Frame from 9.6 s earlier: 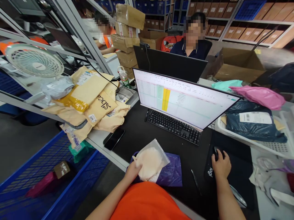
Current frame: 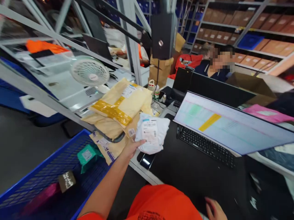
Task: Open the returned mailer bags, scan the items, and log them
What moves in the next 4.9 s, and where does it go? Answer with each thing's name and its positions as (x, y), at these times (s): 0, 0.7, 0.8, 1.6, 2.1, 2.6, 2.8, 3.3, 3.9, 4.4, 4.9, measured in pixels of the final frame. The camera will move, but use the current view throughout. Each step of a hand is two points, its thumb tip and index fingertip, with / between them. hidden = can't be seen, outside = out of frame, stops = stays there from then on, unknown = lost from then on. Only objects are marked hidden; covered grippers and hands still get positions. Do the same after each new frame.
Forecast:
black computer mouse: (255, 183) (255, 183) (255, 183) (255, 183) (255, 183) (255, 183) (255, 183) (255, 183) (255, 179) (257, 178) (263, 179)
white mailer bag: (152, 133) (189, 167) (189, 167) (192, 171) (193, 173) (195, 176) (195, 176) (196, 178) (197, 186) stops
gray barcode scanner: hidden outside outside (227, 191) outside outside stops
left hand: (145, 139)/(143, 132) (186, 169)/(180, 160) (187, 167)/(181, 161) (188, 170)/(182, 164) (188, 178)/(185, 166) (190, 187)/(193, 179) (188, 179)/(190, 176) (190, 180)/(190, 183) (193, 194)/(189, 194) (196, 200)/(190, 194) (191, 192)/(192, 194)
right hand: (203, 197)/(200, 194) outside outside (226, 205)/(221, 200) outside unknown

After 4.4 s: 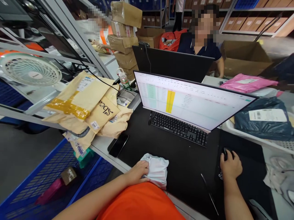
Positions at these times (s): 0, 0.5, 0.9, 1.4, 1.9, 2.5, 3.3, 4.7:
black computer mouse: (227, 154) (228, 154) (227, 160) stops
white mailer bag: (155, 170) (155, 171) (150, 166) (150, 169) (157, 178) (152, 176) (149, 178) (133, 212)
round clear zip pouch: hidden hidden hidden hidden (158, 170) (156, 172) (172, 163) (152, 159)
left hand: (150, 182)/(145, 178) (146, 175)/(146, 177) (146, 175)/(145, 177) (148, 182)/(139, 182) (145, 177)/(140, 178) (145, 159)/(151, 160) (147, 158)/(147, 155) unknown
right hand: (223, 154)/(227, 150) (219, 153)/(227, 150) (147, 182)/(145, 174) (148, 182)/(152, 182) (178, 173)/(179, 176) (167, 170)/(165, 163) (182, 171)/(187, 162) (156, 178)/(155, 179)

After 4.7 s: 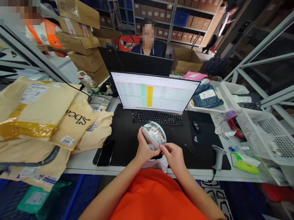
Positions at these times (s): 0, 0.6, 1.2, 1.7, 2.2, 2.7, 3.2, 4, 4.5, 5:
round clear zip pouch: (153, 136) (155, 140) (142, 135) (148, 142) (153, 139) (149, 143) stops
beige adhesive bra: hidden hidden hidden hidden (158, 140) (156, 149) (185, 133) (155, 146) (165, 146) (169, 148)
right hand: (161, 146)/(159, 149) (162, 145)/(159, 149) (158, 146)/(157, 153) (159, 146)/(159, 150) (160, 145)/(163, 137) (161, 154)/(159, 156) (192, 136)/(193, 130) (158, 157)/(159, 140) (177, 136)/(171, 137) (187, 136)/(181, 136)

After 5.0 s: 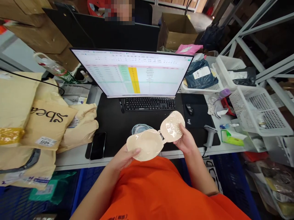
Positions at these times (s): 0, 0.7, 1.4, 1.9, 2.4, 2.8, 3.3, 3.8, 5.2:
beige adhesive bra: (158, 137) (160, 138) (154, 139) (153, 145) (154, 145) (153, 143) (139, 152) (147, 164) (150, 143)
left hand: (140, 150)/(144, 136) (138, 155)/(144, 141) (126, 146)/(136, 139) (148, 152)/(145, 151) (149, 154)/(149, 149) (148, 157)/(149, 148) (128, 141)/(140, 145) (142, 154)/(149, 153) (138, 145)/(147, 135)
right hand: (177, 123)/(171, 124) (184, 126)/(173, 128) (168, 129)/(170, 124) (163, 131)/(166, 124) (161, 131)/(162, 126) (160, 131)/(162, 124) (150, 149)/(135, 144) (155, 176)/(145, 157) (159, 141)/(148, 139)

